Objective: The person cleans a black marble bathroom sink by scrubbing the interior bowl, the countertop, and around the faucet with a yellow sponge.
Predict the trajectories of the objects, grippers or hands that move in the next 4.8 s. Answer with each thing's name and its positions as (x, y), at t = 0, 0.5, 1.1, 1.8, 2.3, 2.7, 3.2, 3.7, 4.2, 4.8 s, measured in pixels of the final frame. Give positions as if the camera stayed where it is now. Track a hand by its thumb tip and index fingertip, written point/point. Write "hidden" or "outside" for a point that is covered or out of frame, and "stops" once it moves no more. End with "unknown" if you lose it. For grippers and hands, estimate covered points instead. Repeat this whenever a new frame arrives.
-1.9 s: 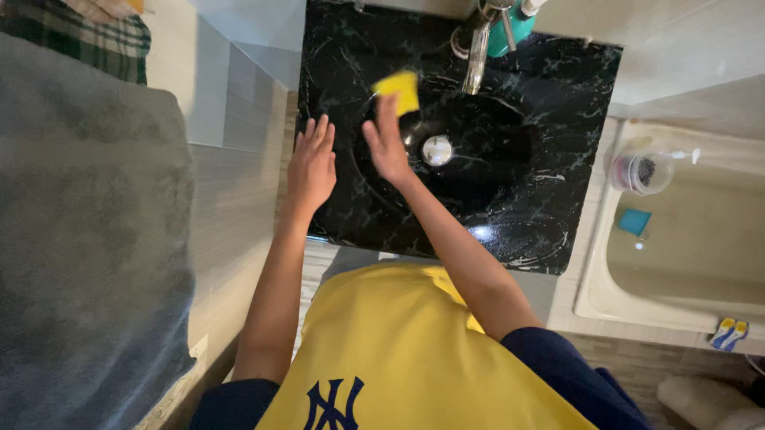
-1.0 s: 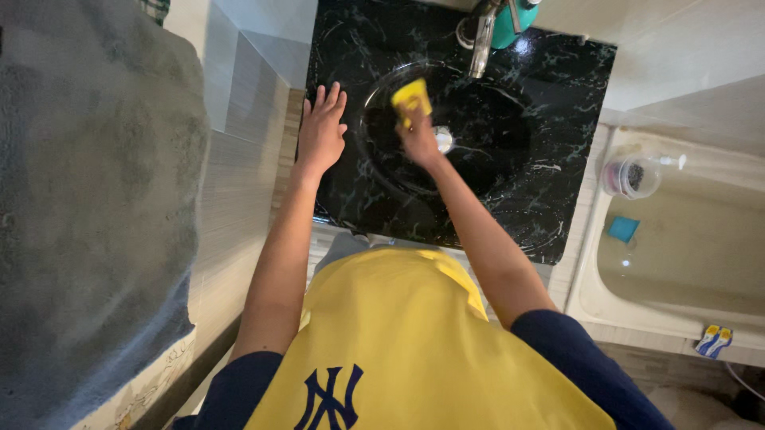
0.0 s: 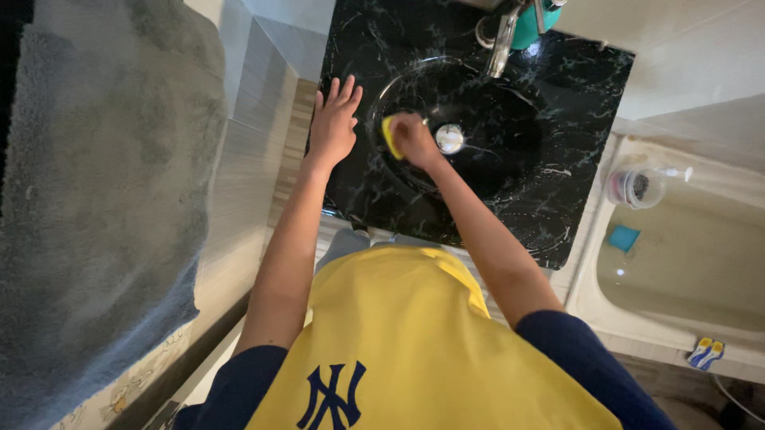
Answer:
yellow sponge: (392, 136) (389, 166) (415, 176) (437, 157) (469, 165) (424, 135) (492, 89) (501, 66) (492, 50) (490, 96)
left hand: (352, 122)/(359, 88) (350, 122)/(358, 87) (354, 116)/(362, 83) (398, 141)/(397, 129) (403, 144)/(402, 129) (403, 145)/(403, 129) (402, 145)/(400, 132) (404, 149)/(406, 136) stops
right hand: (398, 137)/(392, 129) (390, 155)/(388, 154) (411, 167)/(412, 163) (437, 159)/(441, 147) (475, 183)/(469, 174) (420, 160)/(416, 142) (460, 111)/(498, 84) (478, 97)/(496, 68) (466, 80)/(501, 46) (487, 122)/(494, 91)

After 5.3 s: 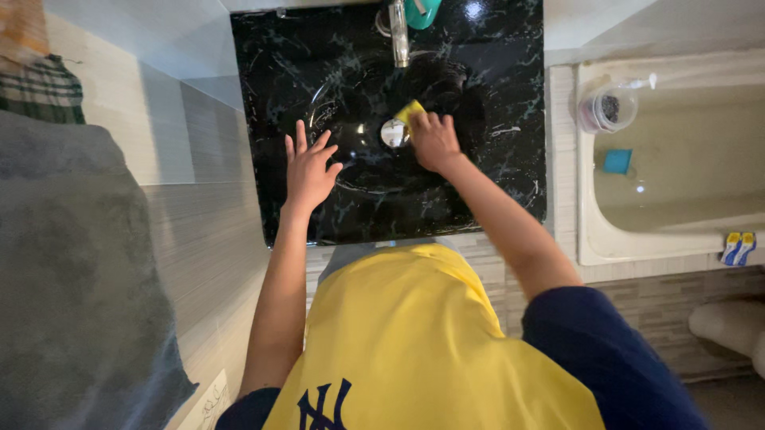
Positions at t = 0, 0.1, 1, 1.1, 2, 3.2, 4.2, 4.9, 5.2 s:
yellow sponge: (410, 115) (433, 123) (430, 127) (411, 158) (460, 148) (526, 137) (504, 100) (510, 46) outside
left hand: (340, 166)/(336, 149) (341, 166)/(335, 148) (344, 164)/(339, 143) (343, 166)/(339, 144) (341, 166)/(338, 146) (342, 157)/(338, 134) (327, 136)/(311, 81) (348, 78)/(337, 24) (351, 74)/(345, 16)
right hand: (421, 144)/(414, 116) (443, 143)/(441, 121) (442, 146)/(445, 137) (421, 169)/(416, 157) (467, 166)/(466, 152) (513, 150)/(527, 129) (495, 119)/(506, 92) (499, 68)/(510, 37) (475, 22)/outside

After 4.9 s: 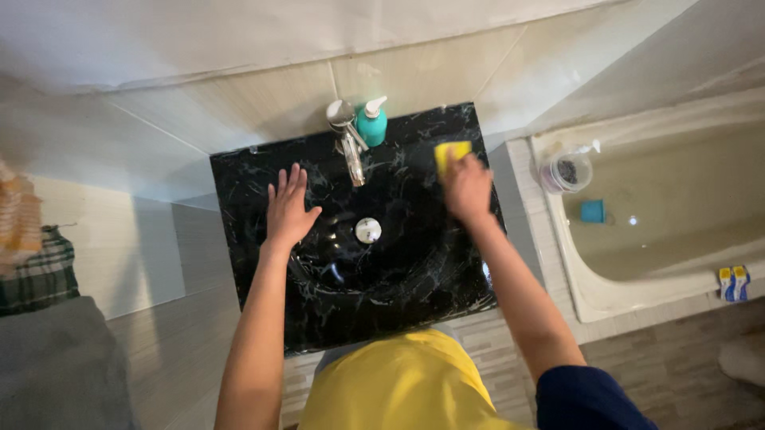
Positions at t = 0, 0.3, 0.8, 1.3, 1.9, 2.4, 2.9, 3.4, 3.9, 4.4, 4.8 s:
yellow sponge: (452, 156) (426, 123) (457, 116) (467, 130) (485, 193) (444, 215) (418, 204) (385, 206) (378, 204) (379, 206) (393, 251)
left hand: (318, 208)/(301, 169) (320, 205)/(306, 163) (325, 203)/(304, 161) (325, 204)/(306, 161) (315, 232)/(295, 197) (312, 252)/(290, 222) (310, 261)/(288, 232) (311, 263)/(290, 234) (311, 264)/(289, 236) (312, 268)/(289, 240) (359, 265)/(351, 238)
right hand: (447, 175)/(450, 150) (418, 141)/(426, 120) (448, 129)/(457, 107) (453, 145)/(464, 122) (476, 213)/(487, 186) (439, 238)/(438, 217) (429, 224)/(431, 218) (381, 230)/(378, 205) (377, 230)/(370, 203) (386, 221)/(374, 205) (392, 251)/(402, 249)

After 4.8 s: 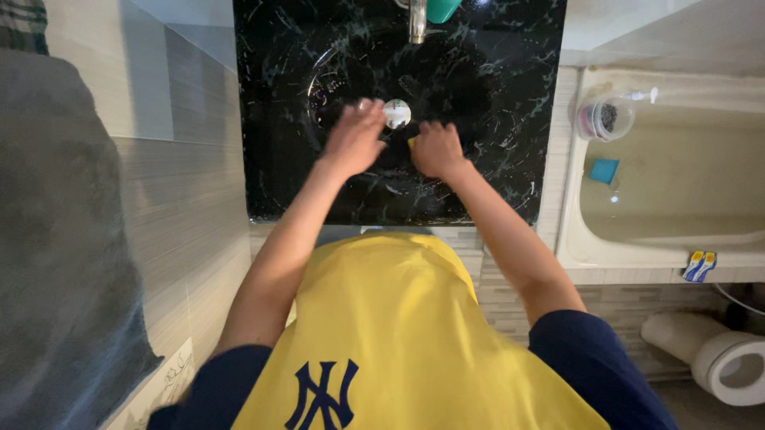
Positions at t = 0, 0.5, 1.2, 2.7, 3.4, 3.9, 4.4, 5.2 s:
yellow sponge: (414, 146) (432, 128) (369, 160) (369, 133) (365, 95) (367, 114) (398, 75) (391, 101)
left hand: (378, 146)/(377, 114) (388, 138)/(394, 108) (370, 132)/(363, 109) (351, 138)/(344, 113) (350, 141)/(342, 115) stops
right hand: (413, 146)/(424, 147) (433, 140)/(442, 126) (377, 160)/(369, 156) (378, 153)/(365, 139) (373, 120)/(363, 92) (378, 136)/(375, 124) (399, 99)/(397, 82) (399, 113)/(394, 106)

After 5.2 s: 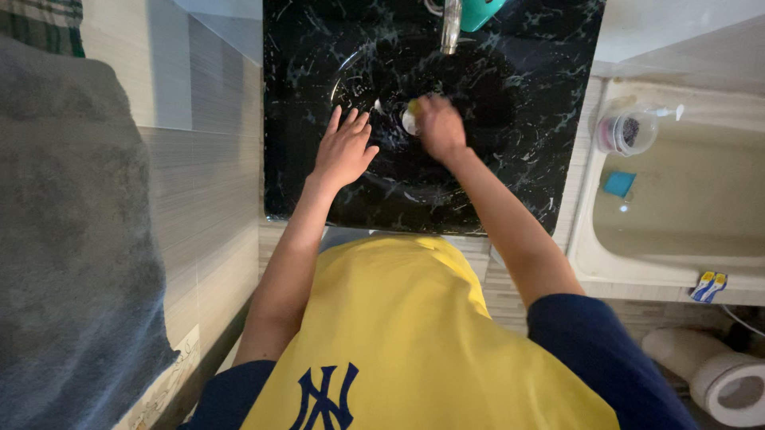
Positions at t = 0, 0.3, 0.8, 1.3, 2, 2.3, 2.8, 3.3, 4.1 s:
yellow sponge: (415, 107) (393, 117) (420, 142) (357, 131) (311, 93) (271, 30) (285, 27) (306, 28) (313, 19)
left hand: (375, 147)/(366, 124) (377, 149)/(367, 127) (373, 143)/(370, 123) (387, 167)/(374, 147) (352, 135)/(324, 80) (327, 70)/(289, 23) (336, 65)/(300, 15) (350, 79)/(328, 36) (361, 65)/(327, 8)
right hand: (422, 120)/(418, 113) (397, 137)/(393, 127) (402, 166)/(426, 152) (417, 151)/(410, 135) (414, 166)/(411, 140) (405, 170)/(402, 148) (389, 170)/(387, 146) (396, 166)/(393, 141) (403, 172)/(408, 132)

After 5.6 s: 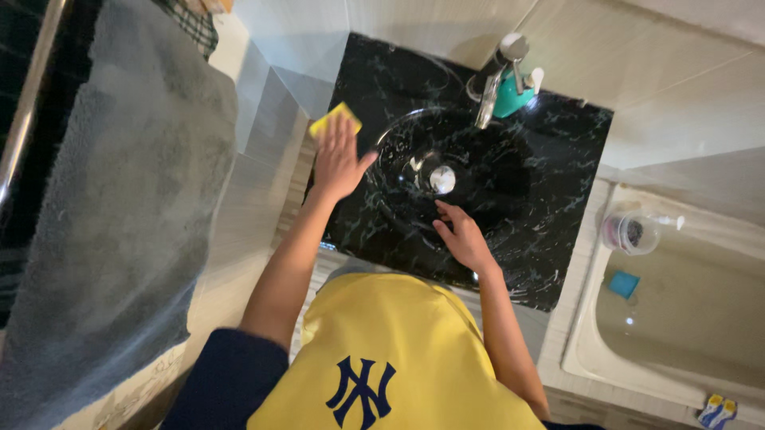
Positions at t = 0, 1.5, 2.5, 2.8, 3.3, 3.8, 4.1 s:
yellow sponge: (336, 124) (378, 185) (331, 228) (374, 239) (364, 246) (381, 243) (381, 241)
left hand: (375, 154)/(347, 118) (413, 225)/(385, 182) (371, 256)/(342, 221) (405, 277)/(386, 237) (408, 271)/(374, 243) (359, 259)/(371, 241) (323, 243)/(322, 226)
right hand: (436, 223)/(439, 201) (421, 237)/(420, 219) (422, 232)/(411, 218) (415, 232)/(408, 219) (412, 231)/(404, 218) (377, 253)/(363, 231) (360, 280)/(354, 243)

